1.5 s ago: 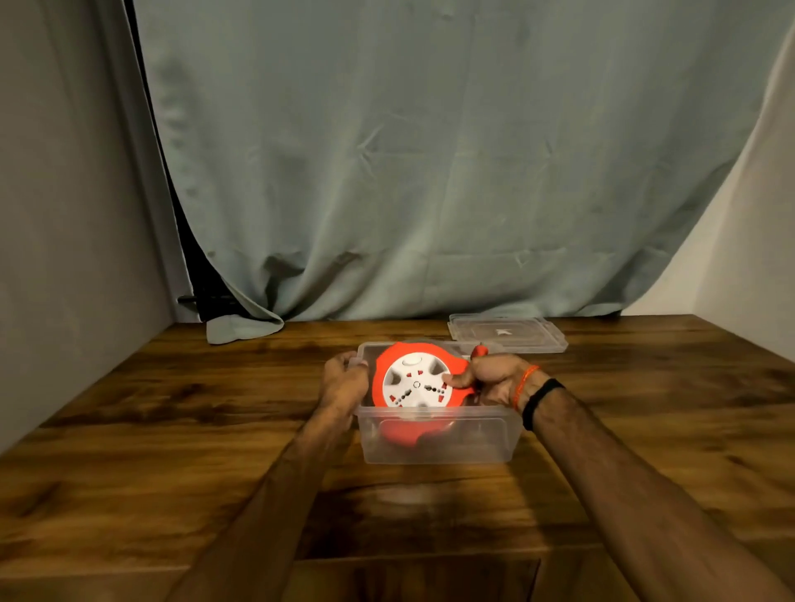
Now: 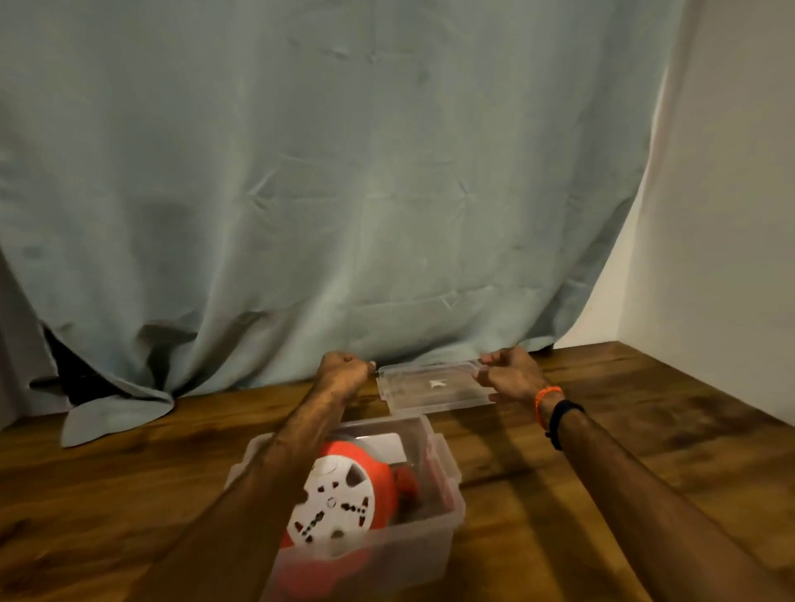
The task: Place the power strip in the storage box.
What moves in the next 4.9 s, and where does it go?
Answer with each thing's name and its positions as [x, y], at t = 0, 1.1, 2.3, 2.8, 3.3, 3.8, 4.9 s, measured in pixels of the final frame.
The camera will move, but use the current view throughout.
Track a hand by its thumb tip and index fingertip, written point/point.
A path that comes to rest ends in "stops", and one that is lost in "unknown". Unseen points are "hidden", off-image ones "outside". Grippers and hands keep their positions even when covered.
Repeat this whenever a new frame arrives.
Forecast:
clear plastic box lid: [436, 386] [430, 370] [339, 384] [343, 435] [348, 467] stops
left hand: [373, 364]/[370, 370] [384, 363]/[380, 363] [215, 412]/[214, 400] [237, 446]/[240, 434] [250, 485]/[246, 471] [255, 462]/[256, 454] [267, 479]/[240, 470]
right hand: [470, 375]/[478, 367] [490, 360]/[489, 359] [440, 383]/[436, 366] [431, 403]/[431, 409] [431, 436]/[429, 424] [424, 431]/[417, 417] [415, 455]/[423, 454]

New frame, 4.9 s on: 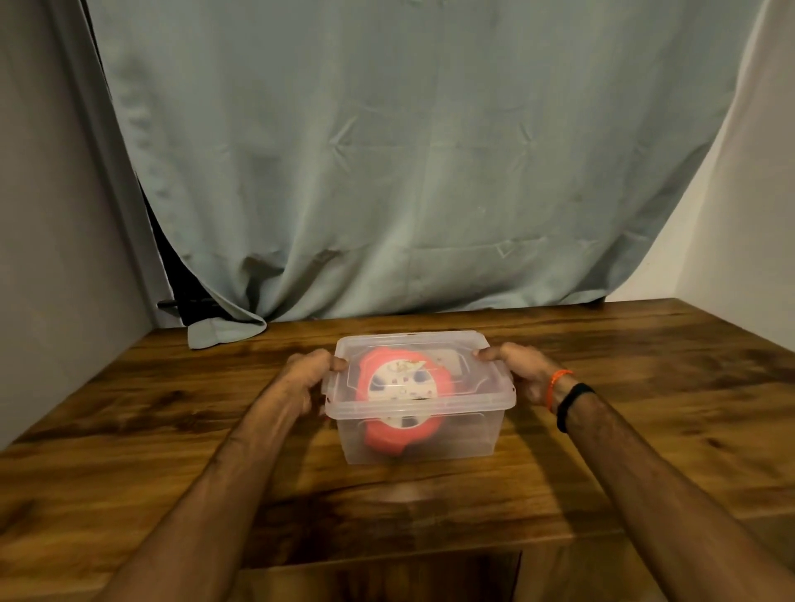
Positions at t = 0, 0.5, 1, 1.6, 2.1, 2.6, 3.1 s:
orange and white power strip reel: [402, 397] [402, 397] [402, 397] [405, 399] [401, 366] [390, 314] [389, 302]
clear plastic storage box: [420, 413] [420, 412] [420, 413] [415, 409] [409, 378] [396, 332] [395, 325]
clear plastic box lid: [419, 370] [419, 370] [419, 371] [415, 371] [411, 341] [397, 290] [393, 275]
left hand: [356, 368]/[332, 365] [344, 363]/[326, 358] [337, 360]/[329, 354] [409, 387]/[391, 352] [405, 371]/[404, 344] [389, 311]/[390, 297] [392, 288]/[382, 283]
right hand: [472, 362]/[478, 365] [478, 354]/[485, 359] [485, 346]/[486, 353] [430, 395]/[435, 361] [424, 372]/[419, 341] [407, 310]/[404, 292] [400, 288]/[407, 271]

